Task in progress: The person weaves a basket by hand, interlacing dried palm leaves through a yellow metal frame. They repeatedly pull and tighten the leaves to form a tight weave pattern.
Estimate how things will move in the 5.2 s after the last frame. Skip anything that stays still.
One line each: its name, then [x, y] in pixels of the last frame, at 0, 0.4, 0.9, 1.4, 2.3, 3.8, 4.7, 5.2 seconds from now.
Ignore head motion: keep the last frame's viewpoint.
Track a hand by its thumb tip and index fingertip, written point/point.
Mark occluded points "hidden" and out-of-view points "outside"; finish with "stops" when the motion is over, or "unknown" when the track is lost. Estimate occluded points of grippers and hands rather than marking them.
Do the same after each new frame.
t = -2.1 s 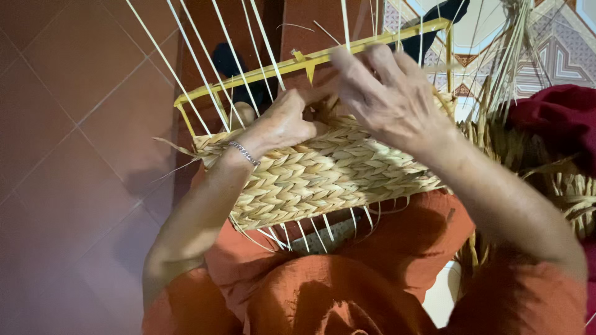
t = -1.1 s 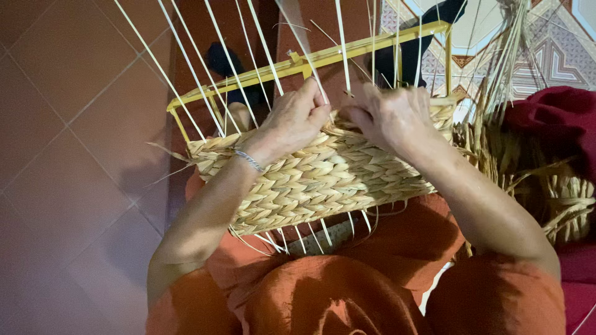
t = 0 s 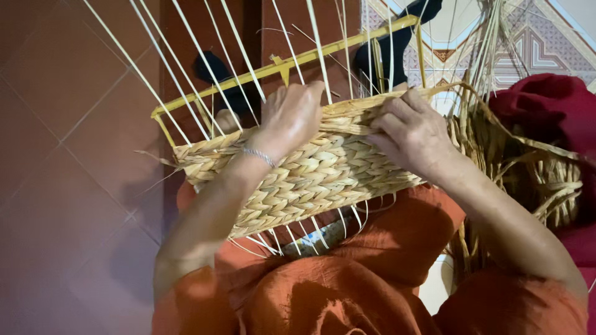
dried palm leaf weaving strands: [391, 99] [345, 104] [372, 92] [360, 110] [362, 101] [396, 95] [397, 98] [383, 104]
left hand: [302, 109]/[311, 108] [320, 132]/[329, 114] [328, 99]/[331, 96] [328, 90]/[322, 77] [349, 125]/[346, 113] [338, 93]/[346, 79] [360, 92]/[367, 87] [356, 85]/[352, 88]
right hand: [368, 133]/[375, 125] [370, 91]/[377, 88] [378, 91]/[385, 87] [373, 102]/[384, 96] [390, 84]/[389, 82] [406, 118]/[422, 102] [410, 75]/[415, 69] [389, 90]/[410, 86]

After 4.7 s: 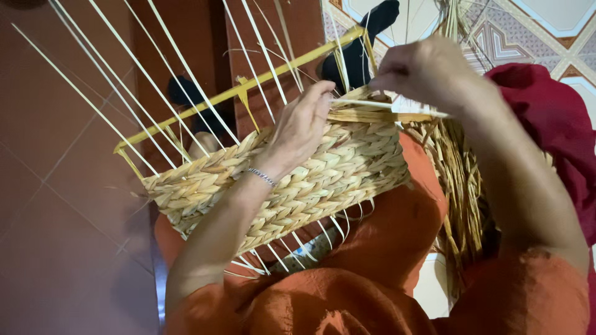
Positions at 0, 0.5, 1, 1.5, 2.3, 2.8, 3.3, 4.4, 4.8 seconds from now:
woven basket on yellow metal frame: [275, 167] [276, 168] [277, 158] [269, 156] [249, 170] [262, 170] [264, 173] [271, 167] [284, 159]
dried palm leaf weaving strands: [363, 107] [351, 113] [368, 107] [355, 115] [360, 128] [359, 142] [359, 142] [370, 139] [391, 168]
left hand: [326, 104]/[333, 98] [322, 97]/[319, 101] [159, 163]/[137, 154] [144, 162]/[150, 154] [279, 151]/[275, 128] [321, 127]/[315, 90] [329, 140]/[348, 120] [345, 121]/[343, 122] [348, 121]/[347, 114]
right hand: [371, 84]/[375, 77] [355, 100]/[375, 93] [376, 89]/[388, 85] [364, 96]/[377, 100] [422, 118]/[436, 114] [370, 163]/[372, 149] [381, 125]/[384, 131] [390, 142]/[407, 139] [427, 194]/[421, 205]

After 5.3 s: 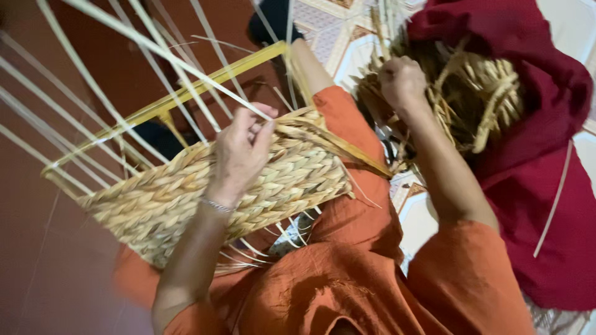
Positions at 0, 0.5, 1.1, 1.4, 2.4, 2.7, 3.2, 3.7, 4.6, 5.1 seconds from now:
woven basket on yellow metal frame: [210, 172] [201, 186] [199, 186] [203, 180] [205, 182] [207, 181] [208, 180] [209, 182] [208, 185] [205, 186]
dried palm leaf weaving strands: [321, 138] [284, 129] [315, 114] [324, 122] [309, 109] [313, 122] [335, 119] [336, 108] [335, 54] [300, 28]
left hand: [270, 124]/[267, 116] [281, 144]/[269, 149] [267, 112]/[247, 79] [281, 115]/[293, 99] [291, 116]/[287, 115] [286, 104]/[281, 97] [296, 123]/[306, 99] [316, 139]/[309, 112] [309, 107]/[298, 85] [298, 109]/[296, 107]
right hand: [382, 67]/[382, 65] [289, 131]/[300, 126] [317, 149]/[327, 136] [340, 140]/[346, 135] [314, 107]/[325, 98] [316, 114]/[328, 109] [352, 131]/[356, 122] [352, 97]/[357, 88] [361, 20]/[355, 1] [310, 42]/[299, 20]

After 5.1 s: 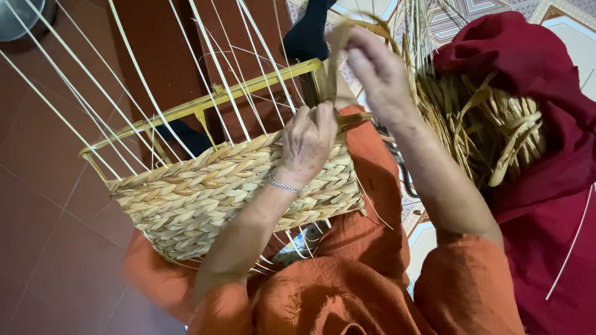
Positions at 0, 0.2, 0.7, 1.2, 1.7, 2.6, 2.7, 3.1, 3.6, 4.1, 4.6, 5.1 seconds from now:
woven basket on yellow metal frame: [233, 175] [232, 174] [233, 173] [233, 168] [233, 168] [233, 168] [233, 168] [237, 164] [236, 161] [233, 166] [233, 167] [239, 165]
dried palm leaf weaving strands: [343, 37] [325, 16] [326, 57] [348, 74] [340, 75] [286, 105] [279, 109] [249, 125] [266, 124] [298, 156] [303, 159] [323, 136]
left hand: [329, 114]/[327, 111] [329, 122]/[324, 125] [339, 119]/[327, 123] [266, 150]/[268, 144] [239, 164]/[240, 156] [292, 158]/[292, 141] [305, 149]/[302, 122] [276, 118]/[292, 110] [266, 130]/[273, 121] [319, 198]/[328, 196] [337, 95]/[326, 95] [317, 121]/[322, 107]
right hand: [351, 51]/[342, 30] [307, 64]/[307, 57] [331, 82]/[324, 75] [356, 94]/[352, 94] [380, 96]/[375, 103] unknown

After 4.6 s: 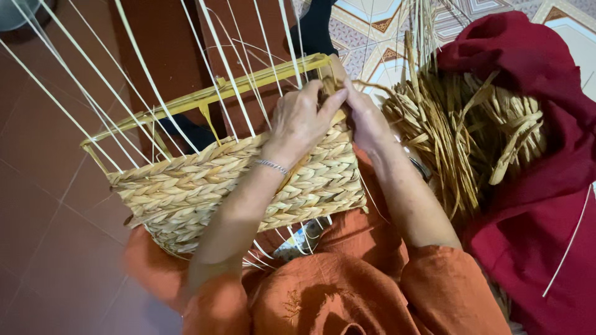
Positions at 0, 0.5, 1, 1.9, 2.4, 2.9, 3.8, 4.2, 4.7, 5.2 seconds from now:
woven basket on yellow metal frame: [233, 167] [239, 166] [264, 153] [237, 164] [232, 165] [230, 166] [231, 168] [231, 171] [232, 169] [242, 162]
dried palm leaf weaving strands: [303, 160] [323, 138] [316, 160] [308, 158] [319, 160] [321, 148] [276, 97] [281, 128] [233, 131] [221, 132]
single long dried palm leaf: hidden hidden hidden [235, 194] [246, 235] stops
left hand: [338, 97]/[327, 96] [318, 124]/[322, 109] [171, 148]/[150, 133] [91, 164]/[121, 164] [168, 150]/[162, 140] [309, 121]/[308, 114] [296, 88]/[299, 81] [264, 131]/[299, 132] [216, 188]/[216, 84] [114, 155]/[67, 142]
right hand: [350, 85]/[331, 84] [345, 98]/[346, 85] [467, 120]/[480, 119] [325, 137]/[321, 125] [328, 127]/[318, 124] [328, 121]/[324, 114] [323, 101]/[320, 94] [309, 97]/[305, 103] [303, 112]/[317, 115] [324, 89]/[322, 84]

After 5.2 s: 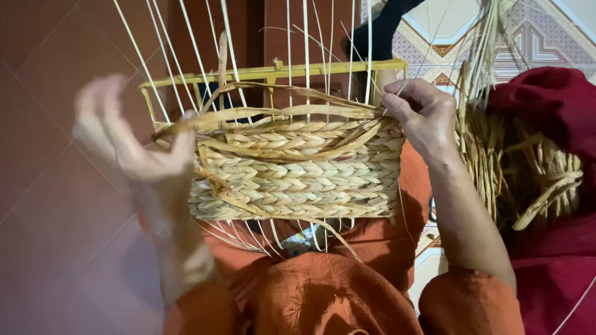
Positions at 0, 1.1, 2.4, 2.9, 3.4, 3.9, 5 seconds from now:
dried palm leaf weaving strands: [275, 114] [289, 136] [311, 96] [287, 122] [324, 129] [288, 131] [286, 144]
left hand: [184, 108]/[151, 83] [237, 147]/[215, 120] [357, 84]/[357, 81] [325, 149]/[336, 145] [333, 152]/[318, 129] [286, 155]/[291, 145] [264, 171]/[266, 153]
right hand: [388, 95]/[387, 91] [374, 87]/[404, 62] [376, 110]/[378, 101] [362, 107]/[355, 108] [355, 100]/[366, 94] [351, 94]/[345, 94] [344, 106]/[342, 103]

